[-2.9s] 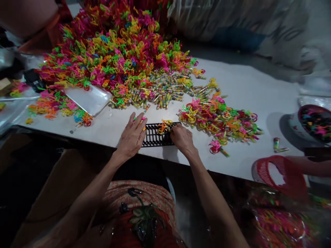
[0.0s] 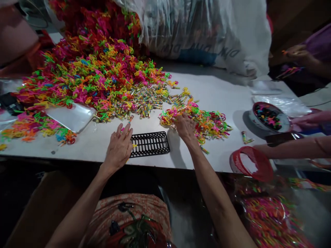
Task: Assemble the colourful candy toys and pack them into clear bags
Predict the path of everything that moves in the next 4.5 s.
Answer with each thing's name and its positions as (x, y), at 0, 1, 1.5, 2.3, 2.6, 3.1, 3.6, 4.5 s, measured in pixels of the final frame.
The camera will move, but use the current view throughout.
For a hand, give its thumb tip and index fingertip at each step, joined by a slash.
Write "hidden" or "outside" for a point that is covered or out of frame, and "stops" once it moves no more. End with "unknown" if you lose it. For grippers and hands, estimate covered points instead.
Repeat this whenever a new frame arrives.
yellow and magenta candy toy: hidden (136, 137) hidden hidden hidden (129, 135) (129, 135) hidden
pink and yellow candy toy: hidden hidden hidden (150, 136) (143, 143) (152, 134) stops
left hand: (130, 142)/(134, 130) (130, 141)/(135, 127) (131, 140)/(134, 129) (130, 139)/(134, 130) (130, 139)/(134, 130) (117, 141)/(124, 132) (126, 143)/(132, 133) (131, 141)/(135, 136)
right hand: (174, 123)/(174, 122) (133, 138)/(133, 140) (168, 123)/(169, 126) (148, 145)/(150, 142) (136, 148)/(138, 149) (154, 142)/(154, 141) (136, 143)/(131, 146) (157, 139)/(156, 139)

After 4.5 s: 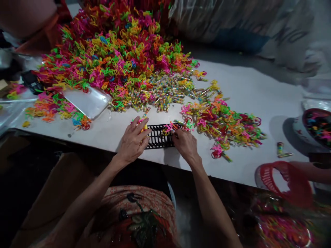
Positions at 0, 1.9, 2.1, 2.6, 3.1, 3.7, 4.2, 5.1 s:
green and red candy toy: (188, 125) (188, 128) (171, 128) (150, 129) hidden hidden hidden hidden
pink and lime candy toy: (186, 110) (186, 110) (186, 110) (186, 110) (186, 110) (177, 111) (173, 122) (155, 144)
left hand: (147, 136)/(152, 131) (145, 136)/(149, 124) (144, 136)/(149, 123) (148, 137)/(152, 124) (148, 133)/(150, 123) (147, 132)/(149, 123) (147, 132)/(149, 123) (148, 134)/(152, 121)
right hand: (174, 136)/(172, 136) (187, 134)/(186, 135) (166, 136)/(167, 135) (146, 131)/(144, 132) (193, 111)/(188, 109) (181, 114)/(181, 115) (167, 129)/(171, 128) (148, 142)/(152, 148)

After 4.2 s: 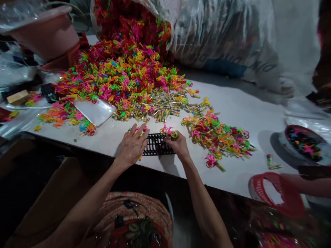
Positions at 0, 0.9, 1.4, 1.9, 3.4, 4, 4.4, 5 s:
pink and lime candy toy: (169, 132) (152, 149) (144, 155) hidden hidden hidden hidden hidden
orange and yellow candy toy: hidden (186, 121) (186, 121) (186, 121) (155, 136) hidden hidden hidden
left hand: (146, 139)/(148, 131) (147, 140)/(150, 129) (150, 142)/(149, 130) stops
right hand: (164, 137)/(168, 137) (147, 148)/(150, 154) (153, 151)/(150, 151) (191, 125)/(189, 126) (151, 136)/(151, 139) (174, 134)/(173, 129) (200, 136)/(198, 133) (180, 124)/(179, 125)

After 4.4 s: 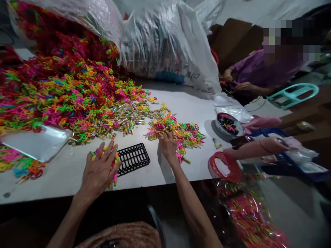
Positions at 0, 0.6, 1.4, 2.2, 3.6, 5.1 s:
pink and green candy toy: hidden hidden (136, 158) (117, 173) hidden hidden
pink candy toy with dark wheels: hidden hidden (151, 133) (151, 133) (123, 150) hidden
left hand: (118, 161)/(118, 147) (119, 160)/(118, 147) (119, 161)/(117, 144) (123, 162)/(119, 144) (121, 158)/(121, 141) (118, 158)/(121, 145)
right hand: (164, 139)/(163, 136) (146, 132)/(146, 133) (126, 162)/(127, 165) (121, 173)/(118, 176) (120, 153)/(119, 156) (130, 154)/(129, 154)

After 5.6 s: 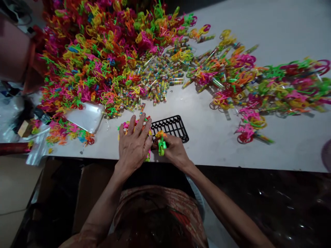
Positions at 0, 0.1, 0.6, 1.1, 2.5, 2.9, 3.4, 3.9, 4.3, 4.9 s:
green and orange candy toy: (161, 143) (160, 146) (151, 147) (150, 147) (150, 147) hidden hidden hidden hidden hidden
pink candy toy with red wheels: (246, 133) (246, 133) (246, 133) (247, 135) (165, 130) (163, 134) (168, 123) (157, 125) hidden hidden
left hand: (149, 135)/(152, 119) (150, 136)/(152, 120) (153, 138)/(151, 119) (127, 129)/(127, 109) (77, 131)/(102, 115) (139, 125)/(139, 110) (152, 135)/(155, 130) (153, 135)/(154, 117) (155, 136)/(157, 117) (156, 133)/(158, 116)
right hand: (156, 143)/(156, 146) (157, 144)/(154, 147) (153, 148)/(148, 148) (250, 137)/(258, 141) (162, 133)/(162, 136) (159, 134)/(157, 135) (161, 127)/(162, 127) (150, 126)/(150, 129) (199, 110)/(198, 108) (195, 129)/(197, 126)

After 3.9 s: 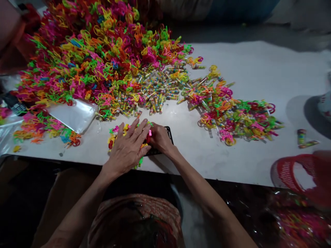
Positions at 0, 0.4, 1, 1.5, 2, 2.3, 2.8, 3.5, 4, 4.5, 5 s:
pink candy toy with yellow wheels: hidden hidden (196, 133) (155, 147) hidden hidden hidden hidden hidden hidden hidden
orange, yellow and green candy toy: hidden hidden hidden (202, 125) (202, 125) (202, 125) (175, 133) (154, 134) hidden hidden hidden
orange and pink bicycle candy toy: hidden hidden hidden hidden hidden hidden (202, 123) (202, 123) (200, 124) (184, 132) (183, 138)
left hand: (148, 144)/(151, 126) (150, 144)/(154, 126) (152, 142)/(154, 126) (148, 139)/(153, 125) (153, 145)/(158, 130) (151, 150)/(158, 137) (152, 152)/(156, 130) (152, 151)/(158, 132) (141, 148)/(147, 126) (155, 146)/(158, 131) (154, 142)/(155, 126)
right hand: (144, 133)/(143, 136) (190, 125)/(188, 123) (185, 142)/(187, 140) (152, 147)/(156, 153) (177, 141)/(173, 137) (209, 128)/(205, 130) (170, 141)/(174, 140) (150, 138)/(146, 137) (207, 130)/(204, 130) (184, 144)/(184, 143) (173, 148)/(173, 143)

